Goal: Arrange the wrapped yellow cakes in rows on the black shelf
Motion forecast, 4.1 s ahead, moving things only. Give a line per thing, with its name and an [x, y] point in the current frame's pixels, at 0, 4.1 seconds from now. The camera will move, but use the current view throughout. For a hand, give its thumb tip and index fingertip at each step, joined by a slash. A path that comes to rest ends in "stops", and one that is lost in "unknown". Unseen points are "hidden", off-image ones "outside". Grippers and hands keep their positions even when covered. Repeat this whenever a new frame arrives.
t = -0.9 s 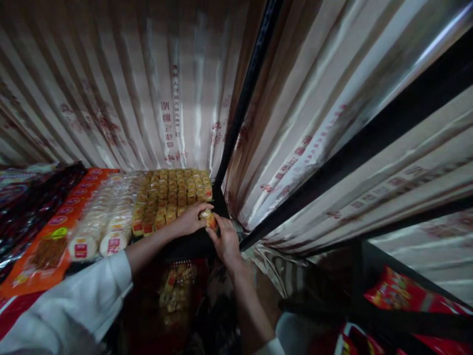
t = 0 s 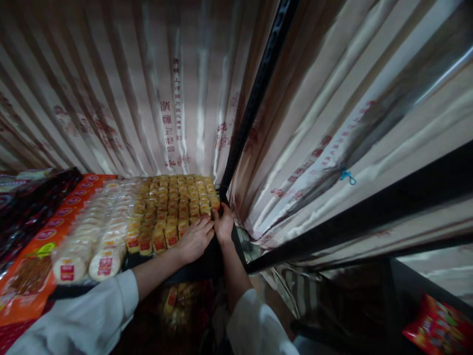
wrapped yellow cake: [215, 205] [210, 216]
left hand: [209, 238]/[214, 233] [188, 276]/[189, 272]
right hand: [216, 209]/[220, 203] [203, 286]/[206, 270]

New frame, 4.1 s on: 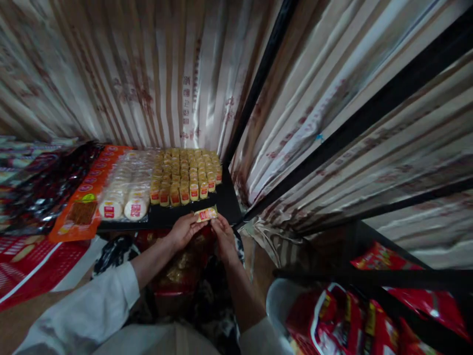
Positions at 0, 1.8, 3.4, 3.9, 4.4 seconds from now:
wrapped yellow cake: [205, 214] [219, 181] stops
left hand: [201, 216]/[202, 214] [222, 194]/[223, 187] unknown

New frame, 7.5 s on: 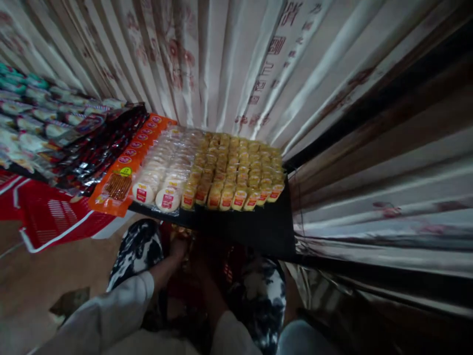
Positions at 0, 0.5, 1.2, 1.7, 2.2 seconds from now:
wrapped yellow cake: hidden hidden hidden [200, 229] [202, 202]

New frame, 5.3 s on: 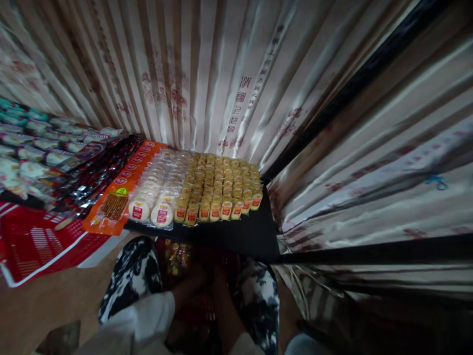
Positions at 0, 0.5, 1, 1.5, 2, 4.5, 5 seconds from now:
wrapped yellow cake: hidden [198, 261] [197, 255] [205, 229] [204, 217] stops

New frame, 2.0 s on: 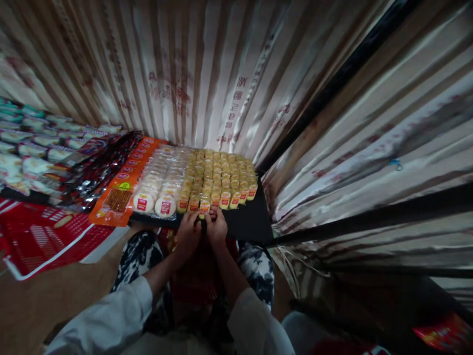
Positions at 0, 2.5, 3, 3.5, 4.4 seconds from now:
wrapped yellow cake: hidden hidden hidden [208, 250] [217, 209]

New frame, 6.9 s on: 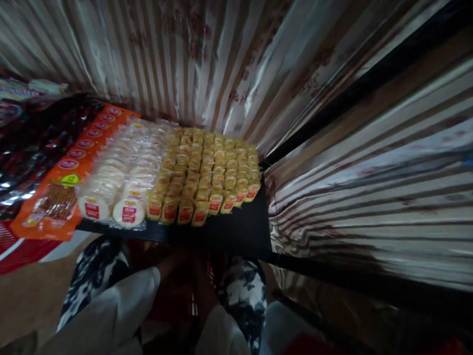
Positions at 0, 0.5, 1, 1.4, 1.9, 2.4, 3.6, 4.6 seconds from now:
wrapped yellow cake: hidden hidden [184, 264] [211, 238] [215, 214] stops

